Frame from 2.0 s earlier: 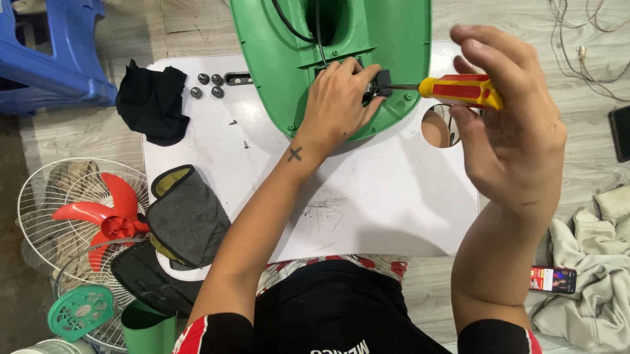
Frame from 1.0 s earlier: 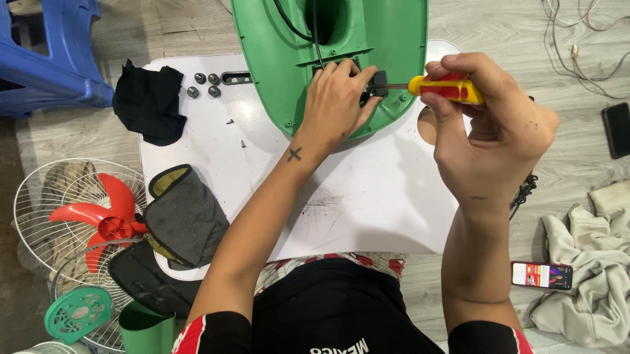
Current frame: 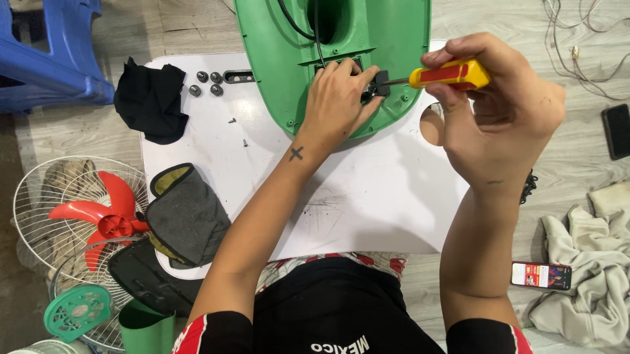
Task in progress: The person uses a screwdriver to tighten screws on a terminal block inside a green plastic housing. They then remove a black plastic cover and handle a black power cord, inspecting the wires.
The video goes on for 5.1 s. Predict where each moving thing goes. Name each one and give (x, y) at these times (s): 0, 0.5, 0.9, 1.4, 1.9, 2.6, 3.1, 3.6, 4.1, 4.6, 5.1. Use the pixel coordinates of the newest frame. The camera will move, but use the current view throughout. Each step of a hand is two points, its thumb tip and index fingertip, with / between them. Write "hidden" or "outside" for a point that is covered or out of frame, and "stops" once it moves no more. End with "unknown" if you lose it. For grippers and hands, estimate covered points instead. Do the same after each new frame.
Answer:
red and yellow screwdriver: (431, 78) (433, 77) (427, 88) (422, 83) (422, 86) (434, 131) (431, 124) (431, 164) hidden hidden hidden
green plastic fan base housing: (335, 49) (335, 49) (335, 49) (335, 49) (335, 49) (341, 43) (334, 36) (362, 45) (397, 144) (383, 166) (365, 168)
left hand: (376, 95)/(374, 67) (374, 93)/(373, 69) (375, 94)/(375, 68) (374, 95)/(372, 69) (373, 93)/(371, 68) (337, 50)/(341, 28) (263, 38)/(275, 50) (283, 48)/(287, 69) (310, 144)/(297, 168) (304, 180)/(301, 193) (289, 185)/(288, 197)
right hand: (425, 85)/(452, 45) (436, 71)/(482, 29) (432, 94)/(440, 51) (413, 94)/(431, 54) (429, 84)/(470, 40) (420, 72)/(430, 42) (411, 82)/(417, 54) (479, 64)/(433, 77) (426, 83)/(404, 63) (408, 116)/(388, 72) (420, 125)/(405, 79)

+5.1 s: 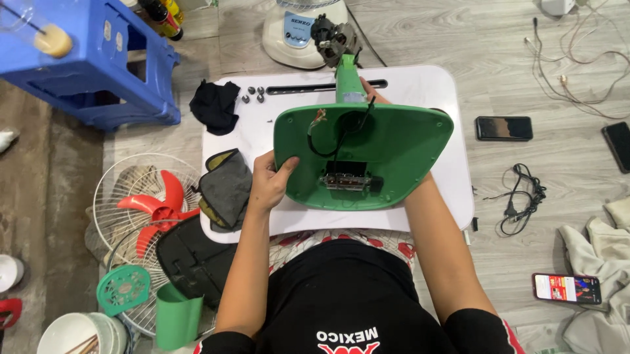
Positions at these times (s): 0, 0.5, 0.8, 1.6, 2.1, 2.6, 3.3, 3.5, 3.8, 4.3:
red and yellow screwdriver: hidden (447, 137) (445, 142) (441, 145) (441, 146) (438, 147) (434, 149) (435, 148) stops
green plastic fan base housing: (359, 149) (350, 141) (351, 140) (345, 134) stops
left hand: (298, 157)/(297, 167) (294, 156)/(287, 136) (324, 156)/(298, 130) (367, 164)/(356, 143) (325, 153)/(326, 131) (323, 141)/(314, 152) (344, 119)/(333, 122) (348, 143)/(327, 111) (331, 161)/(329, 127) (340, 162)/(331, 132)
right hand: (389, 96)/(377, 71) (417, 136)/(425, 96) (417, 134)/(421, 99) (411, 138)/(419, 103) (408, 140)/(419, 102) (407, 143)/(415, 104) (404, 143)/(411, 107) (405, 142)/(414, 105) (404, 141)/(412, 105) (408, 138)/(417, 103)

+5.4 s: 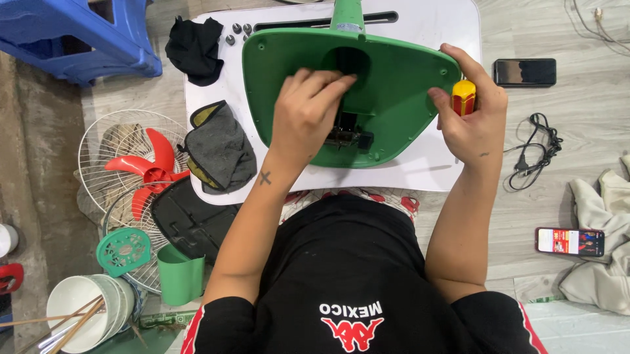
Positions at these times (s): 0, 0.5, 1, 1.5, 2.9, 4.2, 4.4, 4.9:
red and yellow screwdriver: (463, 106) (460, 105) (462, 104) (471, 104) (475, 99) (465, 105) (463, 107) (472, 101)
green plastic fan base housing: (348, 92) (344, 91) (345, 87) (354, 84) (360, 75) (356, 76) (352, 80) (357, 78)
left hand: (339, 89)/(347, 75) (337, 138)/(331, 122) (343, 158)/(345, 148) (304, 183)/(303, 187) (284, 104)/(282, 87) (326, 72)/(331, 54) (327, 71)/(329, 59) (265, 104)/(233, 63)
right hand: (427, 93)/(445, 49) (424, 91)/(444, 48) (425, 91)/(446, 44) (443, 80)/(467, 35) (450, 73)/(484, 31) (436, 83)/(464, 39) (434, 84)/(458, 43) (444, 79)/(475, 36)

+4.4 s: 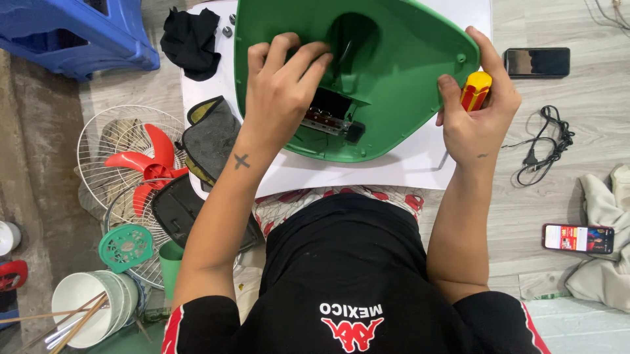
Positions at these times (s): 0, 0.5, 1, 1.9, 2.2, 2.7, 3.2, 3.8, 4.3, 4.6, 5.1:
red and yellow screwdriver: (471, 103) (484, 98) (483, 103) outside outside outside outside (461, 67) (413, 102) stops
green plastic fan base housing: (352, 71) (358, 69) (386, 57) outside outside outside outside outside outside stops
black plastic base cover: (180, 210) (180, 210) (180, 210) (180, 210) (180, 210) (180, 210) (180, 210) (180, 210) (180, 210) (180, 210) (207, 218)
left hand: (325, 64)/(327, 51) (258, 101)/(222, 58) (276, 91)/(283, 69) outside outside outside outside outside (290, 35)/outside (82, 142)/(74, 127) (166, 188)/(160, 178)
right hand: (442, 77)/(470, 32) (453, 72)/(490, 25) (450, 80)/(480, 41) outside outside outside outside (396, 94)/(402, 72) (359, 155)/(373, 146) (361, 148)/(364, 137) (358, 148)/(361, 134)

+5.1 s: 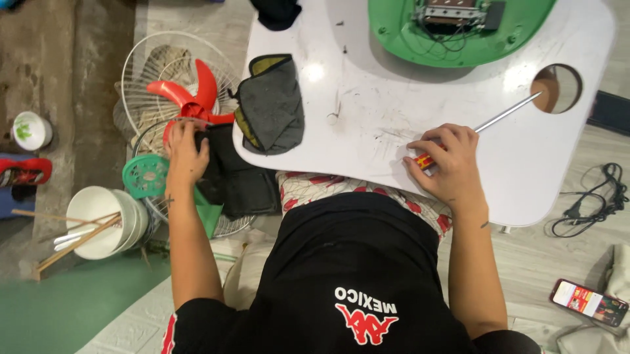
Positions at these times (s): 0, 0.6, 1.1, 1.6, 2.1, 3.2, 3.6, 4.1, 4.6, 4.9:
red and yellow screwdriver: (471, 134) (471, 136) (468, 132) (467, 126) (458, 125) (473, 118) stops
black plastic base cover: (236, 177) (236, 188) (196, 183) (139, 173) (225, 133) (289, 133) (369, 64) (326, 94) (314, 103) (321, 97)
black power cord: (594, 200) (594, 200) (594, 200) (594, 200) (594, 200) (594, 200) (594, 200) (594, 200) (617, 191) outside
left hand: (208, 140)/(205, 129) (208, 144)/(204, 145) (125, 148)/(131, 143) (62, 101)/(64, 69) (181, 65)/(183, 9) (356, 55)/(370, 82) (245, 73)/(296, 29) (257, 86)/(246, 52) (245, 95)/(232, 67) (264, 82)/(234, 52)
right hand: (403, 158)/(409, 146) (405, 163)/(411, 151) (406, 163)/(409, 150) (411, 164)/(414, 146) (413, 156)/(416, 142) (397, 160)/(405, 125) (432, 170)/(452, 137) outside (605, 214)/(613, 216) outside

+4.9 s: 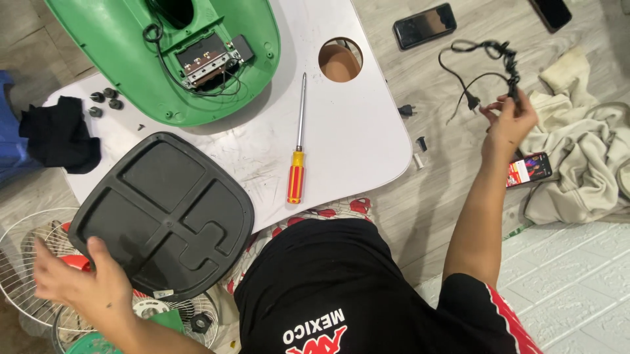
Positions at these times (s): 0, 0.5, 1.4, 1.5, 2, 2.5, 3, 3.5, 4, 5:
black power cord: (492, 67) (344, 95) (254, 190) (250, 192) (266, 196) (232, 189) (227, 205) (241, 208) (240, 217) (239, 215)
left hand: (94, 239)/(43, 238) (256, 222)/(226, 143) (196, 208)/(213, 189) (195, 214)/(211, 195) (206, 208)/(219, 194) (155, 214)/(174, 192) (173, 235)/(186, 202) (198, 238)/(202, 224) (210, 230)/(208, 217) (205, 230)/(207, 226)
right hand: (509, 100)/(517, 88) (406, 138)/(400, 106) (335, 201)/(352, 205) (312, 210)/(336, 211) (391, 171)/(380, 185) (370, 154)/(381, 148) (287, 207)/(260, 188) (284, 195)/(279, 188) (271, 225)/(272, 218) (294, 216)/(270, 199)

